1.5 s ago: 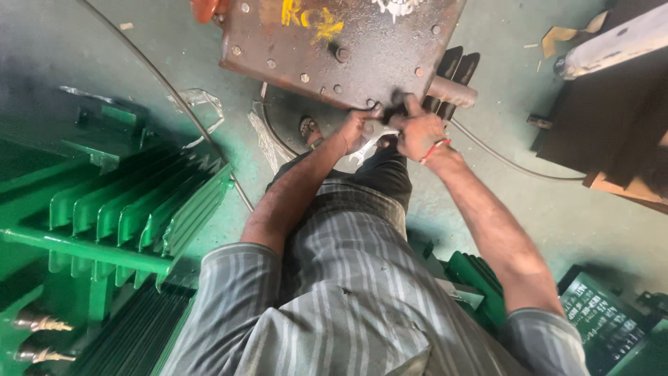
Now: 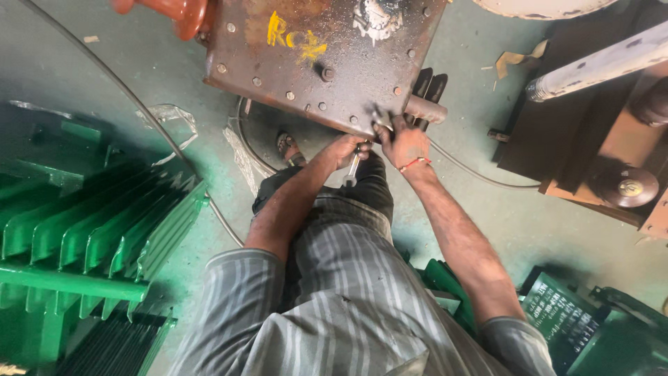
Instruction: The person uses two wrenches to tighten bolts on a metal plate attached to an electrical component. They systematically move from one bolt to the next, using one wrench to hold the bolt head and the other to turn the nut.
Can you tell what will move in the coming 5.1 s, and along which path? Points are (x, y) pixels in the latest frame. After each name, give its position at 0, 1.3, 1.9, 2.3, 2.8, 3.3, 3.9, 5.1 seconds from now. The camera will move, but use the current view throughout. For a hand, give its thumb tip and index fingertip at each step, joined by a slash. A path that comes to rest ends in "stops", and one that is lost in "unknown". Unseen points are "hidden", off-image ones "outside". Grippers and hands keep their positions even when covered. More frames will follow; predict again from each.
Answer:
small silver open-ended wrench: (354, 167) (362, 169) (363, 170) (363, 168) (363, 167) (364, 167) (370, 174) (383, 159)
large silver open-ended wrench: (380, 121) (395, 118) (398, 119) (393, 127) (377, 138) (378, 129) (426, 128) (421, 150)
left hand: (379, 132)/(382, 133) (374, 130)/(377, 133) (368, 115)/(378, 126) (369, 115)/(378, 127) (369, 119)/(378, 128) (370, 116)/(380, 126) (380, 131)/(376, 130) (367, 124)/(368, 122)
right hand: (382, 135)/(391, 123) (383, 136)/(391, 122) (381, 136)/(393, 124) (383, 140)/(391, 124) (383, 146)/(382, 127) (383, 144)/(387, 125) (408, 137)/(409, 132) (410, 144)/(406, 142)

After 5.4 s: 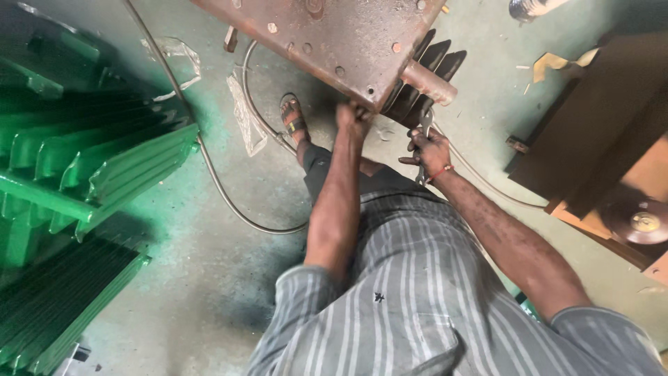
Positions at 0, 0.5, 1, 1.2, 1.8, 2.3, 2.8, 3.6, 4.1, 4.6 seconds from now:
small silver open-ended wrench: (360, 126) (329, 113) (326, 100) (329, 98) (335, 71) (342, 68) (352, 71) (357, 68) stops
large silver open-ended wrench: (424, 144) (395, 132) (387, 131) (376, 121) (364, 107) (349, 124) (346, 123) (347, 121) (357, 114) (355, 117)
left hand: (364, 89)/(366, 86) (357, 114)/(351, 104) (356, 98)/(349, 91) (353, 95)/(350, 83) (339, 104)/(329, 72) (347, 105)/(338, 73) (351, 106)/(343, 74) (355, 102)/(348, 69) stops
right hand: (413, 134)/(410, 135) (382, 117)/(381, 115) (381, 106)/(372, 107) (371, 95)/(366, 89) (354, 84)/(339, 80) (356, 90)/(342, 84) (362, 88)/(356, 79) (371, 86)/(360, 85) (368, 89)/(359, 83) (374, 89)/(364, 81)

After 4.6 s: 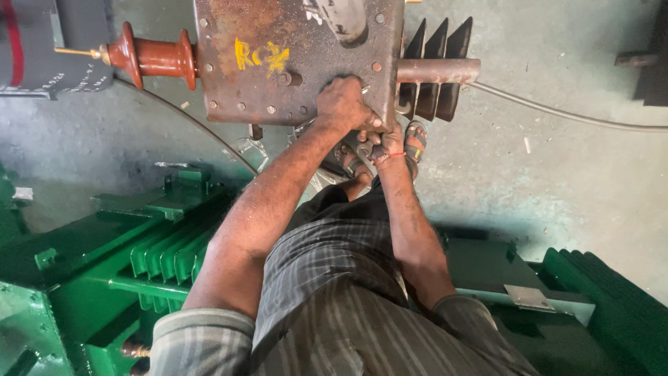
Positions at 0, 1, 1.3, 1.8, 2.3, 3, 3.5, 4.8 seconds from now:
small silver open-ended wrench: (364, 91) (366, 92) (367, 91) (368, 92) (369, 92) (369, 91) (320, 121) (335, 115)
large silver open-ended wrench: (380, 136) (384, 126) (385, 128) (390, 119) (388, 123) (390, 120) (385, 121) (392, 133)
left hand: (374, 122)/(357, 96) (377, 121)/(361, 97) (378, 122)/(359, 95) (378, 119)/(364, 96) (379, 120)/(363, 93) (380, 121)/(363, 95) (380, 116)/(366, 93) (389, 103)/(382, 88)
right hand: (385, 102)/(373, 100) (377, 109)/(369, 108) (379, 109)/(366, 108) (389, 99)/(369, 112) (381, 105)/(374, 112) (380, 109)/(375, 113) (377, 105)/(374, 114) (399, 92)/(378, 103)

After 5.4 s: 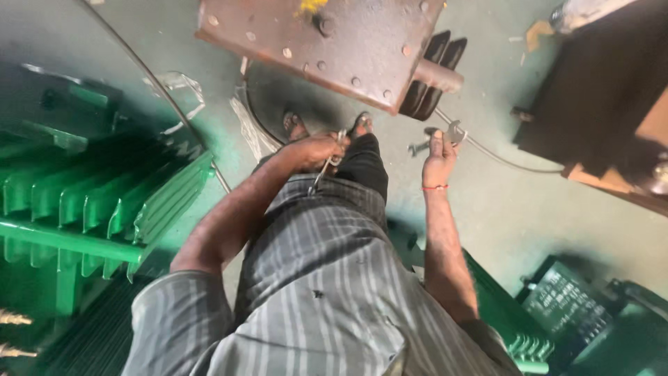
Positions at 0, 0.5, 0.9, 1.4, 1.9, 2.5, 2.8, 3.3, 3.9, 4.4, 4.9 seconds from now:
small silver open-ended wrench: (325, 167) (360, 132) (376, 140) (386, 138) (389, 136) (380, 141) (374, 135) (370, 134) (369, 135) (371, 139) (366, 141)
large silver open-ended wrench: (437, 141) (434, 154) (436, 118) (433, 86) (417, 133) (436, 101) (406, 82) (393, 78) (381, 126) (402, 162) (395, 96)
left hand: (353, 149)/(356, 140) (374, 112)/(379, 108) (381, 113)/(384, 102) (384, 104)/(387, 97) (377, 113)/(388, 105) (376, 111)/(382, 108) (367, 98)/(378, 105) (378, 86)/(377, 94) (391, 83)/(382, 88) (377, 79)/(389, 87) (381, 91)/(387, 101)
right hand: (435, 125)/(429, 123) (442, 170)/(429, 159) (450, 124)/(444, 116) (456, 77)/(446, 79) (408, 134)/(399, 137) (442, 103)/(437, 92) (416, 70)/(416, 61) (402, 67)/(401, 55) (385, 134)/(400, 122) (407, 158)/(412, 163) (413, 90)/(423, 80)

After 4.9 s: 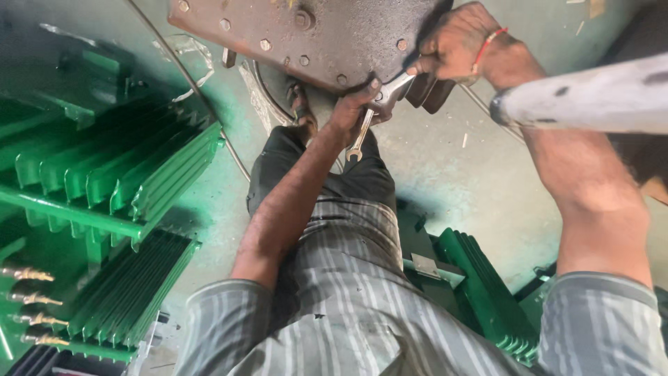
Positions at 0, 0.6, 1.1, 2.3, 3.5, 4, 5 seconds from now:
small silver open-ended wrench: (362, 134) (362, 127) (369, 130) hidden (329, 154) (345, 148) (347, 67)
large silver open-ended wrench: (405, 78) (391, 120) (403, 143) (356, 7) (380, 25) stops
left hand: (380, 80)/(389, 88) (395, 78)/(394, 76) (382, 63)/(397, 75) (383, 116)/(372, 122) (395, 108)/(390, 122) (375, 110)/(373, 116) (359, 95)/(351, 63)
right hand: (418, 79)/(433, 67) (374, 135)/(393, 131) (408, 160)/(410, 160) outside outside outside (377, 78)/(360, 59)

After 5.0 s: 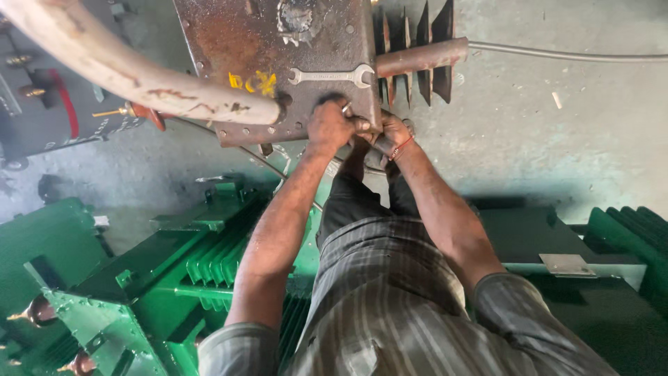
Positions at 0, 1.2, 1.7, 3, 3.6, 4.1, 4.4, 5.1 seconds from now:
small silver open-ended wrench: (345, 109) (349, 108) hidden (356, 89) (374, 95) (344, 190) (339, 184) (364, 150)
left hand: (365, 124)/(348, 104) (368, 127)/(353, 107) (371, 120)/(353, 93) (372, 110)/(357, 87) (383, 107)/(371, 92) (361, 175)/(366, 165) (353, 161)/(360, 161) (375, 122)/(381, 118)
right hand: (365, 104)/(347, 98) (367, 101)/(350, 99) (365, 100)/(352, 94) (367, 92)/(357, 90) (374, 91)/(367, 93) (390, 83)/(372, 80) (389, 85)/(370, 82) (401, 83)/(396, 79)

